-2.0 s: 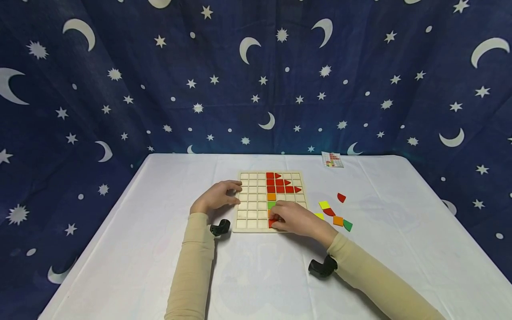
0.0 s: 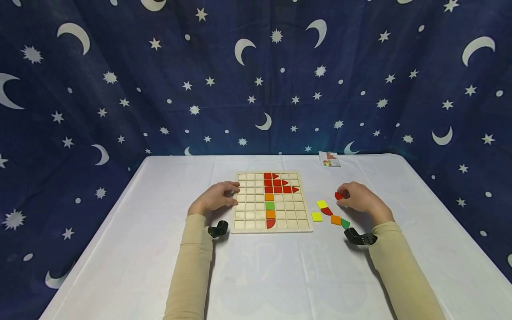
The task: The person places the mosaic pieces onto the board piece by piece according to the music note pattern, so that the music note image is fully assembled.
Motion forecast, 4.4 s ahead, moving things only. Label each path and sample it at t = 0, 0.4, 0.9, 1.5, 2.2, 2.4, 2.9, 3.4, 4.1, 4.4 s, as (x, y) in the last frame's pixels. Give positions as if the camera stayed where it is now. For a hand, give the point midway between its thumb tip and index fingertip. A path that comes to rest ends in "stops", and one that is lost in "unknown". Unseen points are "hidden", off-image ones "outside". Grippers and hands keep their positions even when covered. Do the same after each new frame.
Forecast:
red quarter-circle tile: (338, 196) (336, 194) (330, 197) (330, 196) (267, 202) (254, 202) (250, 205) stops
right hand: (340, 199) (336, 199) (334, 201) (330, 200) (266, 204) (254, 206) (251, 208) (254, 204) (326, 207) (327, 212)

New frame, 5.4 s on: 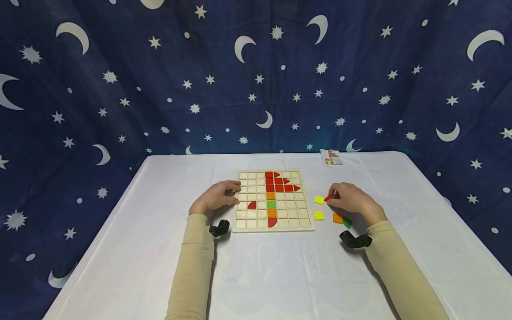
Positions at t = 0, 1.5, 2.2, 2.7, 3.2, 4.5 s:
red quarter-circle tile: (329, 198) (331, 197) (300, 192) (264, 203) (261, 205) (261, 205)
right hand: (331, 203) (333, 200) (302, 195) (267, 205) (263, 206) (297, 192)

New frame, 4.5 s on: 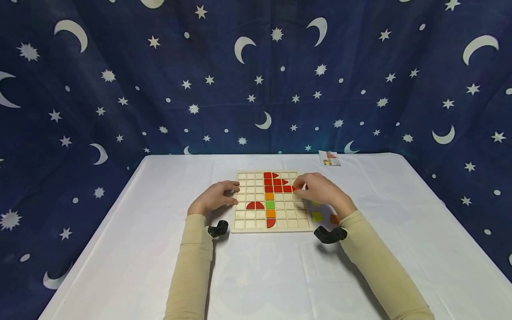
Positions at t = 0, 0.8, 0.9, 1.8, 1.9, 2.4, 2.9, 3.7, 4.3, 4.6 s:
orange square tile: (334, 219) (334, 219) (334, 219) (330, 209) (330, 208) (328, 209) (322, 199) (254, 213) stops
right hand: (296, 193) (330, 205) (332, 211) (333, 213) (333, 212) (332, 214) (324, 202) (255, 215) stops

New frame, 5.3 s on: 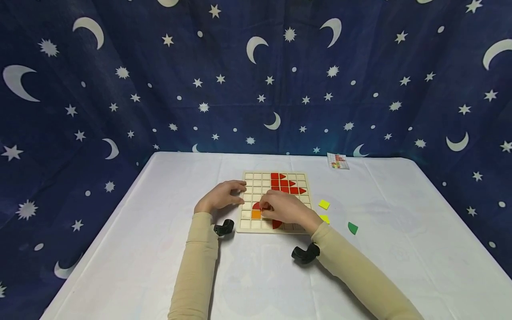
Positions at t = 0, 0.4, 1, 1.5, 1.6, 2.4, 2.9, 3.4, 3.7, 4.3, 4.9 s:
yellow square tile: (324, 204) (324, 204) (324, 204) (323, 204) (323, 203) (323, 203) (323, 203) (320, 199) (319, 200) (304, 198) (281, 203)
right hand: (264, 213) (299, 200) (329, 200) (327, 206) (327, 207) (325, 206) (325, 206) (323, 202) (321, 202) (305, 200) (282, 205)

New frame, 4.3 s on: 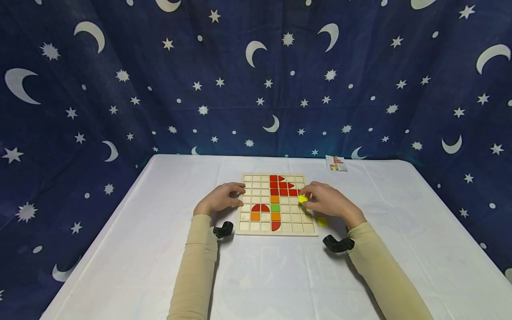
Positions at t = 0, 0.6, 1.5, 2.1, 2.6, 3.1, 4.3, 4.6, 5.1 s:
yellow square tile: (302, 199) (280, 204) (269, 211) (266, 215) stops
right hand: (304, 201) (281, 207) (270, 214) (267, 218) (266, 219) (266, 219) (322, 219) (325, 224) (325, 224)

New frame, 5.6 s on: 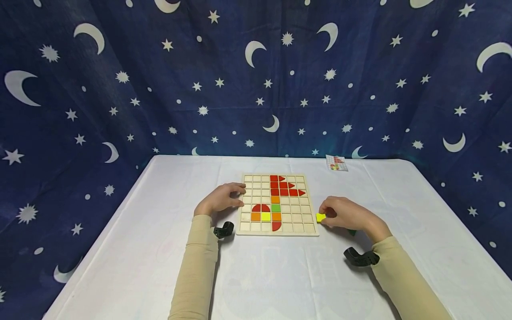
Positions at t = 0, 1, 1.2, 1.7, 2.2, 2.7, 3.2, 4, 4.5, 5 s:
yellow square tile: (321, 217) (267, 224) (266, 226) (266, 226) (266, 226) (266, 226) (266, 226) (266, 226) (266, 226) hidden
dark green quarter-circle tile: (352, 232) (352, 232) (352, 232) (352, 232) (352, 232) (350, 228) (343, 222) (340, 219) (303, 214) (257, 223)
right hand: (323, 220) (270, 227) (269, 227) (274, 226) (326, 216) (352, 231) (346, 226) (341, 223) (306, 218) (261, 227)

